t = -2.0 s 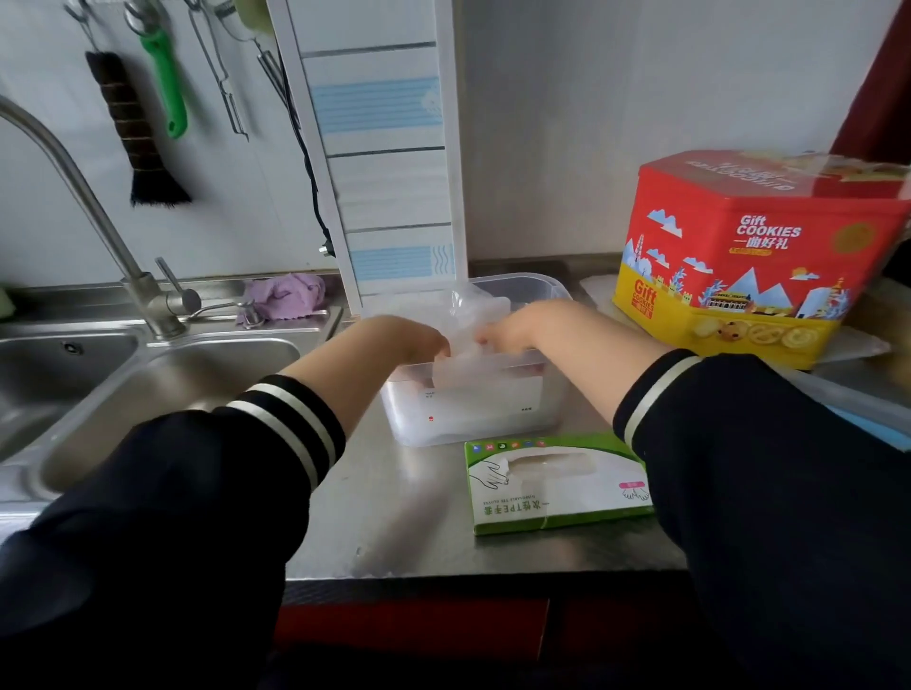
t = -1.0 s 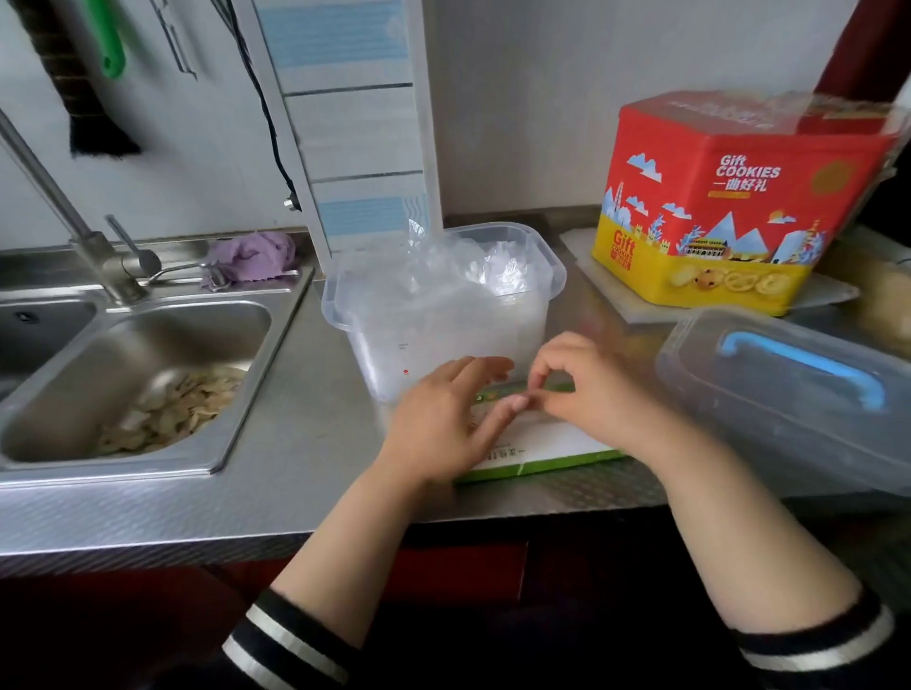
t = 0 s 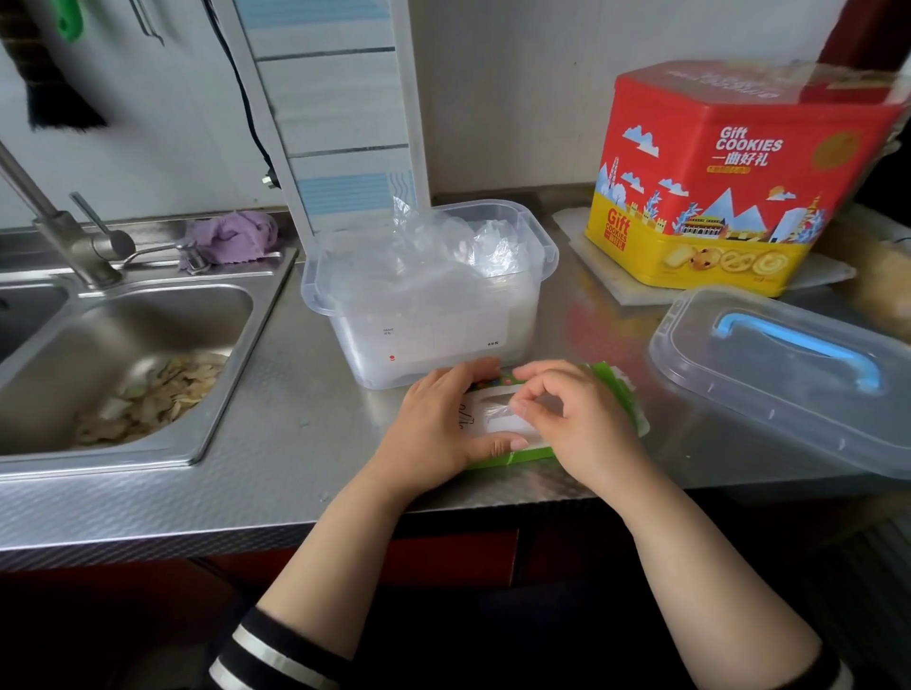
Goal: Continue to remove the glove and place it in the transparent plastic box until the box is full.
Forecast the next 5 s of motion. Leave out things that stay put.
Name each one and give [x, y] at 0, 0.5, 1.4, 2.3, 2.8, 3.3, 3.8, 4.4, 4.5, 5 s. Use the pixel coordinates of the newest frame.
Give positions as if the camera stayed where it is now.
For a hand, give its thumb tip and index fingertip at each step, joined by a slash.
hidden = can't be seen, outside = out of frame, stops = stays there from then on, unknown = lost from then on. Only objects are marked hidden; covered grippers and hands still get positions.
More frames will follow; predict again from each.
clear disposable glove: [505, 414] [538, 350] [523, 319] [460, 234] [420, 246] [437, 257] [404, 255] hidden hidden hidden
left hand: [526, 443]/[502, 370] [521, 431]/[500, 373] [488, 309]/[500, 316] [378, 235]/[363, 188] [360, 183]/[363, 159] [419, 288]/[439, 278] [308, 202]/[310, 213] [510, 394]/[500, 370] [525, 426]/[506, 373] [527, 438]/[501, 363]
right hand: [514, 402]/[517, 411] [587, 272]/[581, 281] [633, 290]/[580, 300] [513, 195]/[523, 204] [463, 222]/[483, 185] [489, 201]/[458, 211] [483, 256]/[474, 269] [507, 396]/[510, 399] [510, 414]/[517, 412] [509, 405]/[506, 414]

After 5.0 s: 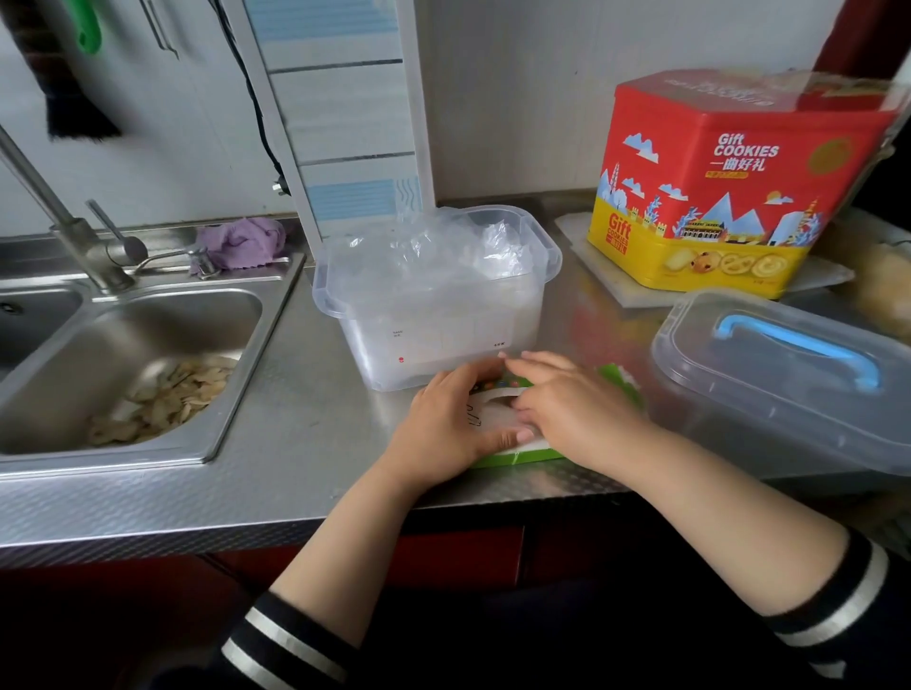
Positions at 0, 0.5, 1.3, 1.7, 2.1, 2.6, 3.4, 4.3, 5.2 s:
clear disposable glove: hidden [526, 361] [480, 282] [459, 240] [433, 260] [438, 256] [433, 258] hidden hidden
left hand: [532, 435]/[505, 363] [534, 434]/[505, 375] [481, 285]/[490, 280] [392, 202]/[402, 195] [381, 234]/[364, 218] [436, 232]/[431, 294] [434, 273]/[407, 303] [537, 433]/[516, 362] [475, 294]/[515, 295]
right hand: [513, 403]/[510, 413] [546, 303]/[542, 315] [538, 281]/[532, 230] [522, 189]/[524, 207] [483, 229]/[506, 191] [505, 236]/[497, 194] [499, 375]/[507, 379] [520, 399]/[519, 413] [506, 347]/[501, 334]

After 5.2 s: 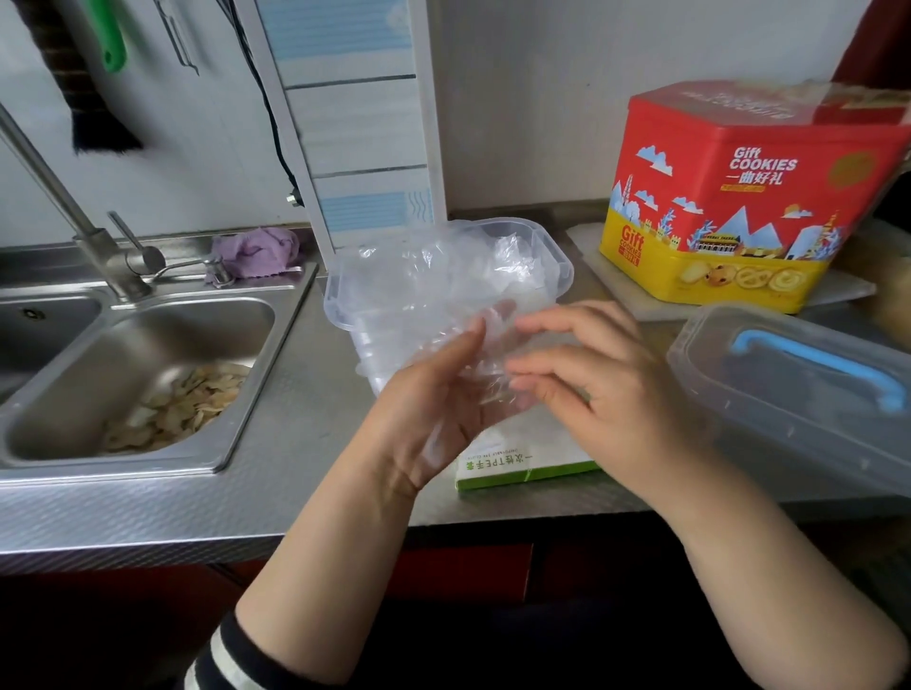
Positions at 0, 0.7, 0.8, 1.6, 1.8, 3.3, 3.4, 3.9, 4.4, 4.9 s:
clear disposable glove: [481, 363] [481, 247] [475, 245] [429, 216] [442, 248] [435, 268] [434, 270] [434, 270] hidden hidden
clear disposable glove: [463, 373] [436, 254] [431, 254] [281, 185] [255, 216] [321, 195] [327, 203] [409, 200] [453, 270] [455, 270]
left hand: [485, 312]/[526, 311] [368, 212]/[355, 200] [360, 193]/[354, 195] [187, 163]/[223, 173] [156, 189]/[195, 200] [248, 158]/[297, 183] [261, 152]/[311, 177] [387, 143]/[376, 144] [431, 244]/[449, 265] [428, 279]/[432, 275]
right hand: [516, 366]/[511, 352] [533, 191]/[539, 176] [521, 193]/[524, 192] [491, 98]/[478, 151] [490, 214]/[489, 201] [448, 275]/[496, 254] [448, 247]/[494, 235] [434, 142]/[452, 79] [505, 223]/[511, 179] [494, 244]/[498, 235]

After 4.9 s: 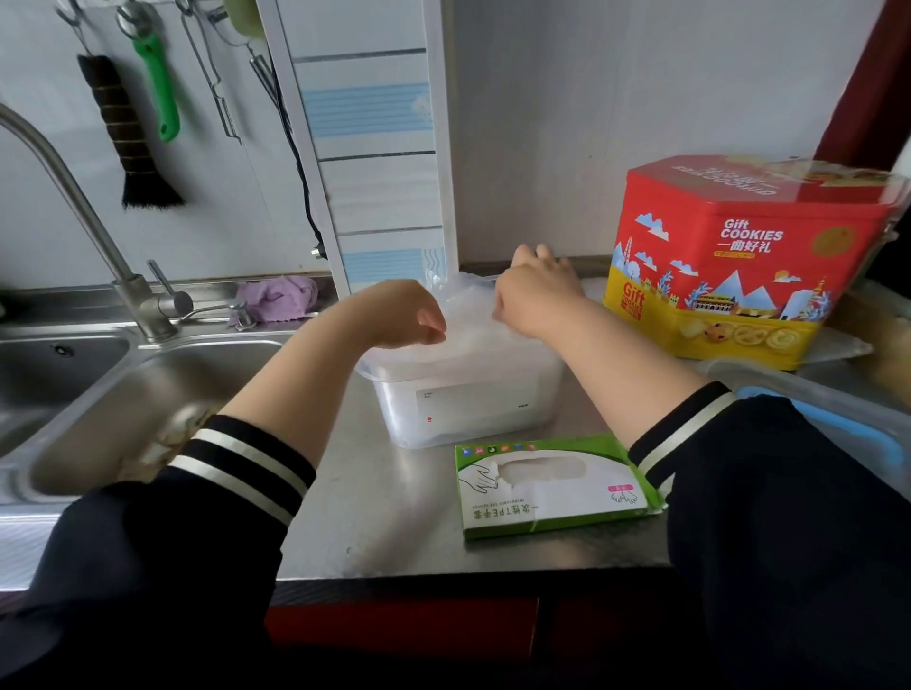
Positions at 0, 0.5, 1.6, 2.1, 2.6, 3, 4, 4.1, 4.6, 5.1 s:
clear disposable glove: hidden hidden hidden [524, 481] [564, 396] [539, 454] [468, 316] [452, 298] [454, 312] [475, 319]
clear disposable glove: hidden hidden hidden hidden [557, 404] [517, 462] [388, 398] [365, 388] [319, 400] [368, 368]
left hand: [441, 333]/[444, 328] [416, 305]/[432, 316] [564, 517]/[532, 426] [563, 517]/[534, 429] [552, 496]/[534, 446] [527, 401]/[560, 393] [394, 325]/[398, 336] [369, 298]/[371, 313] [297, 295]/[304, 306] [361, 257]/[380, 257]
right hand: [503, 301]/[507, 293] [454, 315]/[470, 358] [527, 476]/[527, 463] [531, 473]/[528, 480] [621, 350]/[616, 346] [553, 422]/[540, 408] [515, 251]/[515, 270] [492, 232]/[503, 255] [533, 293]/[525, 254] [438, 200]/[440, 224]

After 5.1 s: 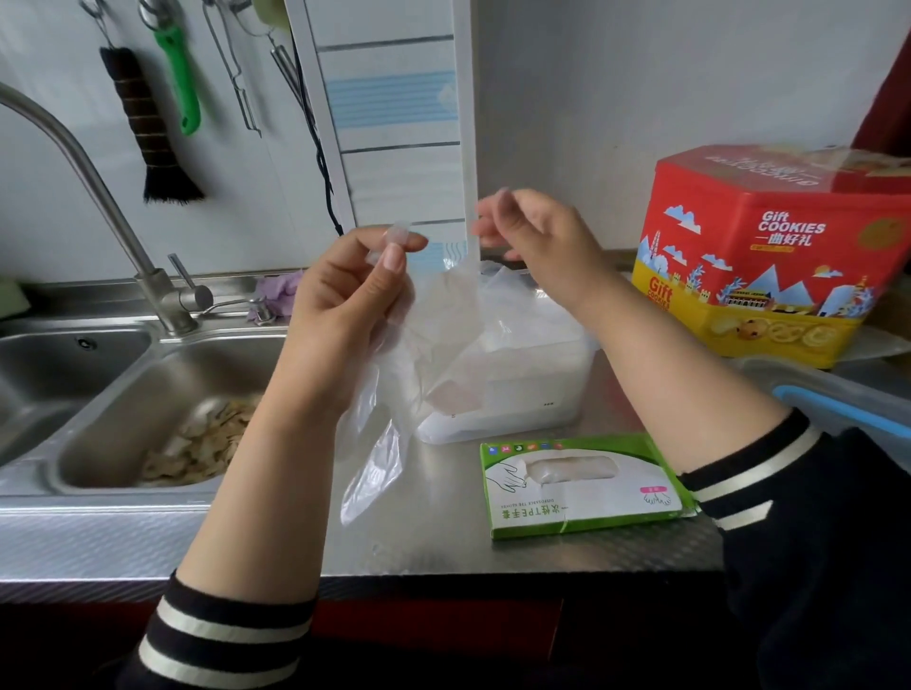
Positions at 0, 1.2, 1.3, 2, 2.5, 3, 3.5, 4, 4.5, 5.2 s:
green and white glove carton: [585, 484] [585, 484] [585, 484] [585, 484] [589, 485] [605, 491] [590, 487] stops
clear disposable glove: [406, 363] [488, 320] [495, 319] [500, 313] hidden hidden hidden hidden hidden hidden
clear disposable glove: hidden hidden hidden hidden hidden [586, 432] [623, 365] [556, 325] [489, 319] [487, 318]
left hand: [397, 248]/[418, 249] [483, 344]/[481, 300] [485, 347]/[481, 306] [478, 293]/[467, 303] [603, 519]/[577, 434] [593, 511]/[561, 423] [631, 364]/[589, 294] [503, 255]/[502, 283] [430, 269]/[421, 254] [573, 357]/[543, 338]
right hand: [476, 189]/[472, 215] [512, 311]/[515, 316] [508, 341]/[521, 331] [550, 393]/[546, 386] [561, 480]/[575, 488] [600, 373]/[594, 384] [625, 308]/[599, 324] [606, 298]/[620, 253] [558, 284]/[562, 246] [580, 280]/[580, 353]

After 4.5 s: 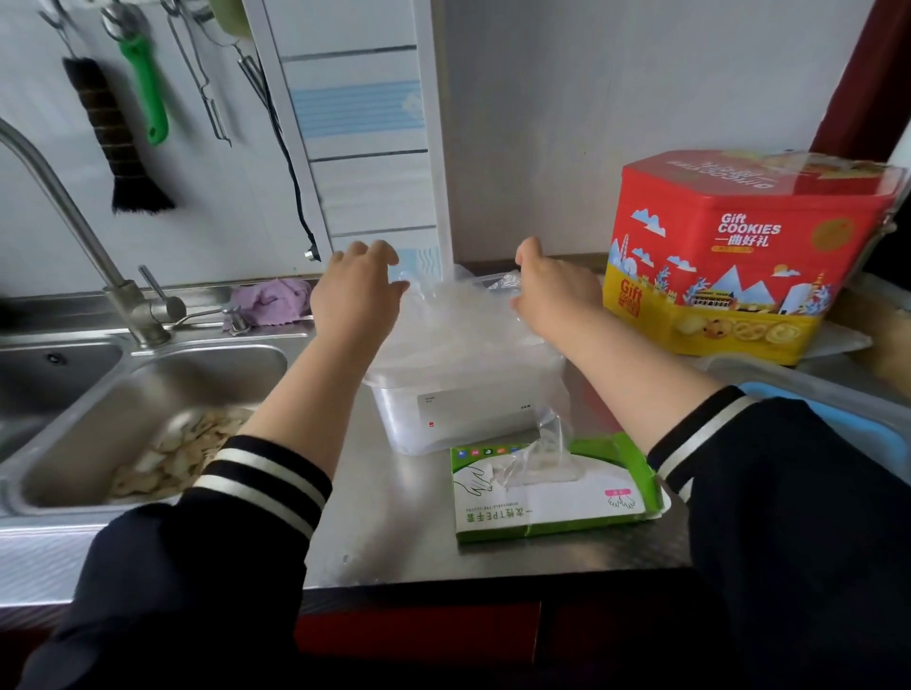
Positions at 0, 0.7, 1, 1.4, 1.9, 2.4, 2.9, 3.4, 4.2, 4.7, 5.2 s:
clear disposable glove: [541, 452] [541, 452] [546, 448] [583, 405] [548, 388] [502, 317] [457, 309] [452, 323] [463, 334] stops
left hand: [398, 275]/[390, 261] [530, 360]/[505, 341] [575, 496]/[542, 412] [568, 470]/[535, 394] [550, 353]/[521, 372] [410, 237]/[420, 264] [405, 293]/[394, 253] [404, 306]/[400, 287] [492, 346]/[496, 332] [569, 477]/[523, 397] [567, 517]/[518, 410]
right hand: [527, 288]/[530, 250] [536, 283]/[543, 356] [534, 440]/[546, 435] [574, 337]/[566, 341] [622, 286]/[552, 324] [523, 252]/[535, 207] [503, 271]/[518, 241] [522, 295]/[516, 274] [557, 278]/[574, 254] [530, 474]/[531, 475] [522, 478]/[519, 481]

